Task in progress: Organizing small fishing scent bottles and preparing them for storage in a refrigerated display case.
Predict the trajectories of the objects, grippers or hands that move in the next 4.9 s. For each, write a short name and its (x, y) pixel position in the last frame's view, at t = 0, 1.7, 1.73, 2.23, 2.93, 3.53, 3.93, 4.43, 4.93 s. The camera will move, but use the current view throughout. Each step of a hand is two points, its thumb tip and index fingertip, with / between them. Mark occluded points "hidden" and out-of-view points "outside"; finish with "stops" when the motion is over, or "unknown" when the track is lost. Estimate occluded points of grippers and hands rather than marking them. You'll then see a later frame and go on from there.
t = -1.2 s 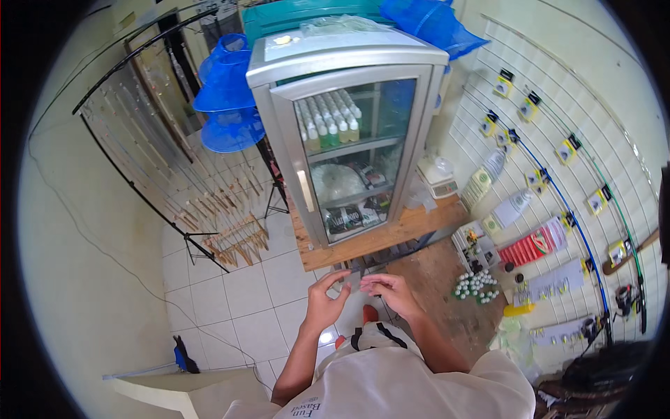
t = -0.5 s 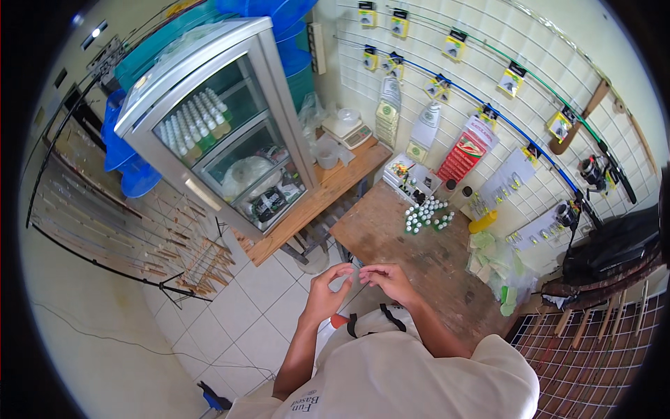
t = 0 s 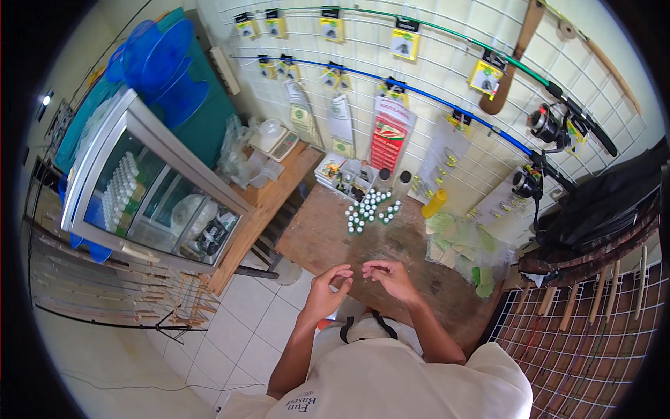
small green bottle with white cap: hidden (384, 238) (383, 237) (386, 250) (336, 262) (249, 298) (220, 315) (209, 323) (210, 322)
left hand: (349, 281)/(347, 267) (372, 250)/(376, 238) (372, 251)/(376, 239) (378, 258)/(379, 251) (335, 271)/(333, 260) (262, 301)/(257, 290) (231, 318)/(226, 308) (219, 326)/(213, 317) (221, 326)/(214, 318)
right hand: (371, 271)/(364, 266) (384, 241)/(385, 239) (384, 241)/(385, 240) (386, 257)/(387, 249) (343, 265)/(338, 255) (260, 290)/(256, 280) (197, 264)/(191, 250) (161, 262)/(152, 240) (192, 274)/(183, 255)

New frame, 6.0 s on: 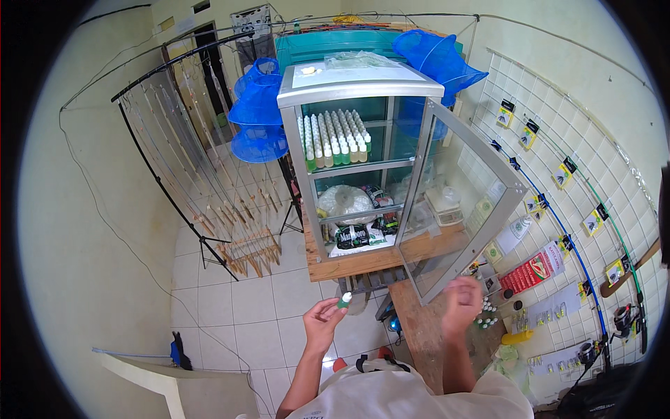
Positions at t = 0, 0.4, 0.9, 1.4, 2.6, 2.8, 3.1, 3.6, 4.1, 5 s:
glass cabinet door with silver frame: (459, 204) (459, 204) (459, 204) (459, 204) (459, 204) (459, 204) (459, 204) (449, 206) (399, 191) (357, 180)
small green bottle with white cap: (344, 301) (355, 291) (378, 232) (380, 153) (369, 148) stops
left hand: (344, 310)/(338, 300) (356, 301)/(350, 292) (344, 262)/(337, 243) (328, 222)/(294, 195) (324, 228)/(300, 205) (337, 247)/(322, 222) (369, 279)/(361, 255) (384, 299)/(383, 281) (364, 284)/(361, 271) (341, 280)/(336, 260)
right hand: (449, 286)/(459, 274) (355, 301)/(357, 288) (376, 237)/(378, 228) (379, 157)/(384, 148) (391, 186)/(392, 171) (420, 232)/(422, 217) (492, 273)/(494, 259) (465, 273)/(458, 260) (388, 272)/(380, 266) (356, 270)/(348, 270)

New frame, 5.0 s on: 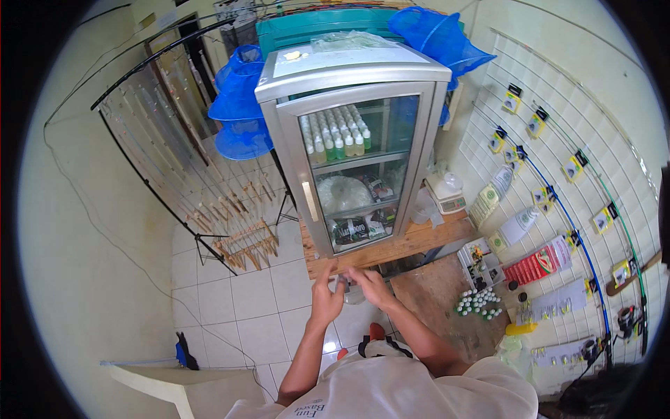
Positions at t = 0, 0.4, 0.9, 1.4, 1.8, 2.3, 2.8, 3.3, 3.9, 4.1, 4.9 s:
small green bottle with white cap: hidden hidden hidden (485, 312) (485, 312) (478, 320) (475, 336) (453, 345) (414, 325) (382, 322) (325, 314)
left hand: (340, 281)/(334, 260) (369, 330)/(374, 318) (411, 344)/(416, 334) (451, 345)/(455, 338) (469, 331)/(472, 325) (467, 328)/(469, 322) (462, 338)/(466, 331) (442, 350)/(445, 346) (409, 333)/(412, 321) (381, 330)/(383, 317) (326, 321)/(325, 306)
right hand: (356, 269)/(348, 268) (396, 330)/(389, 330) (433, 342)/(425, 340) (462, 345)/(457, 341) (479, 335)/(483, 331) (473, 324)/(477, 317) (470, 341)/(473, 334) (445, 348)/(445, 344) (411, 327)/(412, 322) (386, 321)/(388, 303) (319, 219)/(323, 202)

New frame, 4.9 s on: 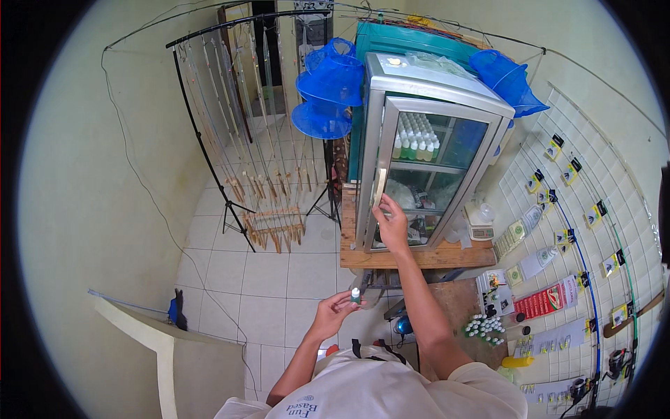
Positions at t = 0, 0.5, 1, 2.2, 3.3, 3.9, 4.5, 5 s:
glass cabinet door with silver frame: (427, 180) (461, 210) (508, 211) (508, 211) (508, 211) (508, 211) (508, 211) (497, 222)
small green bottle with white cap: (356, 296) (364, 284) hidden (434, 210) (435, 155) stops
left hand: (354, 305)/(356, 291) (363, 294)/(365, 281) unknown
right hand: (374, 209)/(380, 195) (426, 274)/(433, 265) (493, 285)/(498, 283) (426, 215)/(432, 207) (434, 162)/(439, 153) (436, 163)/(441, 155) (414, 268)/(416, 263) (502, 290)/(495, 281)

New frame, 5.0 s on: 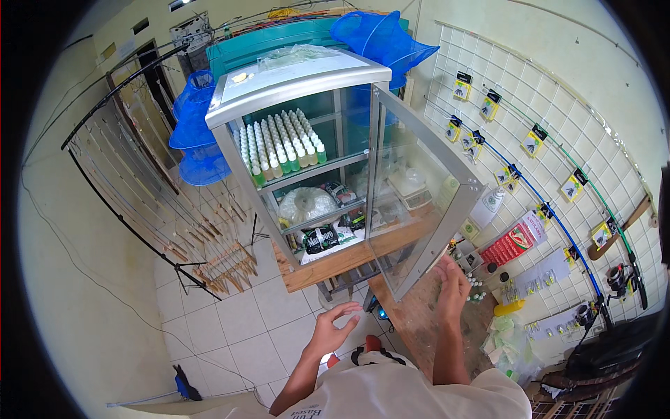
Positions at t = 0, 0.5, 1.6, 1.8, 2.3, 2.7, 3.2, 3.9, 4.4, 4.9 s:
glass cabinet door with silver frame: (419, 197) (383, 189) (311, 183) stops
left hand: (357, 318)/(358, 305) (359, 304)/(358, 289) (298, 277)/(290, 260) (327, 314)/(326, 305) (373, 336)/(374, 326) (411, 333)/(411, 323) (454, 324)/(453, 319) (469, 308)/(474, 298) (464, 306)/(470, 299) (471, 302)/(474, 300)
right hand: (453, 265)/(443, 256) (401, 275)/(392, 272) (317, 278)/(313, 265) (358, 315)/(356, 306) (418, 344)/(416, 338) (442, 332)/(439, 327) (465, 325)/(466, 322) (471, 306)/(472, 299) (470, 306)/(473, 300) (474, 305)/(479, 302)

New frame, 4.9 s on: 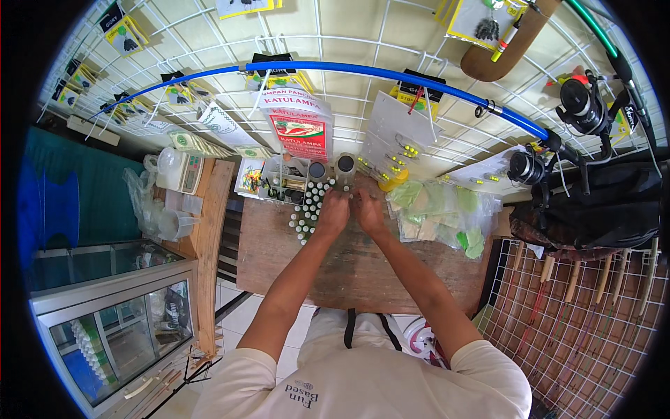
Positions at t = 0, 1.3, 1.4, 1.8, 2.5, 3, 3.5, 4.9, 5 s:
glass cabinet door with silver frame: (124, 337) (124, 337) (124, 337) (124, 337) (116, 331) (123, 300) (133, 233) (132, 225) (132, 225)
small green bottle with white cap: (349, 195) (250, 315) (235, 330) (202, 377) (203, 402) (196, 386) (201, 383) (69, 292) (65, 273)
left hand: (345, 202)/(348, 195) (261, 326)/(247, 313) (247, 340)/(232, 328) (214, 381)/(200, 373) (213, 405)/(202, 402) (206, 391)/(194, 385) (212, 389)/(197, 382) (150, 378)/(131, 383) (148, 375)/(130, 381)
right hand: (353, 201)/(356, 192) (264, 320)/(256, 314) (249, 333)/(241, 329) (204, 376)/(198, 373) (162, 374)/(152, 362) (206, 339)/(195, 331) (209, 263)/(203, 249) (71, 300)/(69, 286) (65, 281)/(66, 269)

